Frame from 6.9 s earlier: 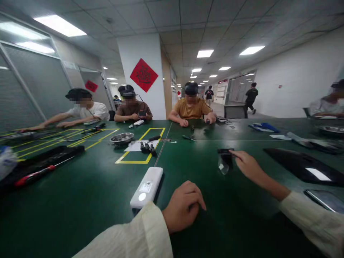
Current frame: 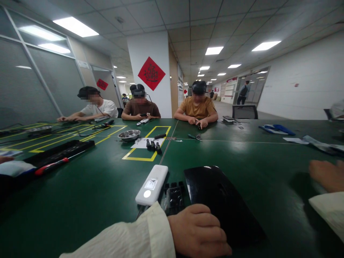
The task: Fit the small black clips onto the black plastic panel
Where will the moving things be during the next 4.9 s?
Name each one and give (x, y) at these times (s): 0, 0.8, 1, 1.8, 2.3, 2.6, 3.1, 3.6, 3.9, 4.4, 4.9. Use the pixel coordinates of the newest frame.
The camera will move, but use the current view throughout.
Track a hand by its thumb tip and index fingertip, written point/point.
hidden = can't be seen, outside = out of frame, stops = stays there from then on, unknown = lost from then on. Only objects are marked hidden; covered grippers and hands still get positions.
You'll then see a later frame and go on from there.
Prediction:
black plastic panel: (220, 201) (220, 201) (220, 201) (220, 201) (220, 201) (220, 201) (220, 201) (220, 201) (220, 201) (220, 201) (227, 208)
black clip bracket with clear film: (174, 196) (174, 196) (174, 196) (176, 195) (183, 177) (211, 158) (223, 174) (224, 174) (227, 175) (218, 175) (217, 177)
left hand: (227, 257)/(227, 249) outside outside (224, 254)/(225, 253) outside outside (223, 254)/(225, 251) (221, 253)/(224, 250) (220, 254)/(225, 252) (220, 249)/(230, 250) (210, 215)/(220, 216)
right hand: (304, 157)/(301, 167) (230, 172)/(222, 167) (218, 173)/(206, 165) (175, 215)/(174, 184) (179, 186)/(181, 166) (207, 158)/(208, 145) (226, 171)/(221, 161) (229, 170)/(224, 161) (227, 168)/(220, 161) (236, 164)/(230, 161) (228, 176)/(224, 173)

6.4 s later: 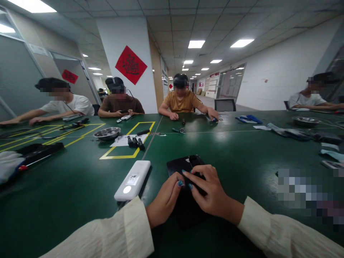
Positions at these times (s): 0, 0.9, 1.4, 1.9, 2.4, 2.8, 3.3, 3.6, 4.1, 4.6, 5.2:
black plastic panel: (188, 190) (193, 177) (200, 172) (201, 175) (199, 175) (199, 175) (199, 174) (198, 174) (195, 175) stops
black clip bracket with clear film: (196, 165) (204, 163) hidden hidden hidden hidden hidden hidden hidden hidden hidden
left hand: (181, 181)/(185, 187) (158, 166)/(164, 172) (168, 168)/(171, 176) (183, 172)/(184, 170) (184, 173)/(184, 171) (184, 172)/(182, 169) (182, 174)/(183, 171) (182, 174)/(183, 172) (183, 173)/(181, 178) (182, 167)/(184, 177) (182, 170)/(182, 177)
right hand: (194, 185)/(184, 172) (212, 154)/(208, 151) (215, 162)/(210, 155) (211, 165)/(204, 165) (209, 167)/(204, 165) (208, 167)/(205, 165) (208, 169)/(205, 165) stops

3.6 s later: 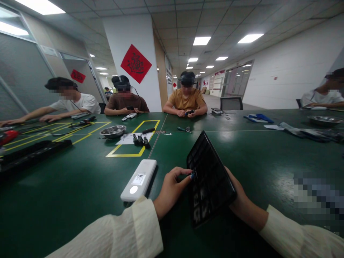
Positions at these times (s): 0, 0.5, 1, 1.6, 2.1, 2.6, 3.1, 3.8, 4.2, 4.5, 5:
left hand: (191, 176)/(192, 174) (191, 175)/(189, 180) (191, 168)/(193, 178) (191, 171)/(190, 179) (190, 172)/(190, 179) (191, 173)/(191, 184) (191, 176)/(191, 180) (190, 175)/(191, 177) (193, 174)/(194, 180) (193, 174)/(193, 180) (193, 172)/(195, 183)

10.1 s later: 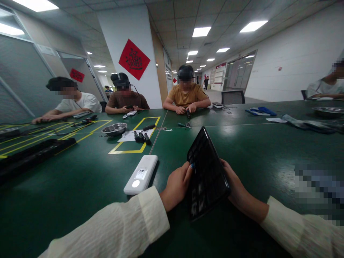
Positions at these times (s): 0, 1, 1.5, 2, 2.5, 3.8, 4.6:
left hand: (192, 167)/(192, 176) (193, 172)/(194, 175) (193, 168)/(192, 175) (192, 172)/(192, 174) (193, 168)/(193, 178) (192, 169)/(193, 173) (193, 170)/(191, 168)

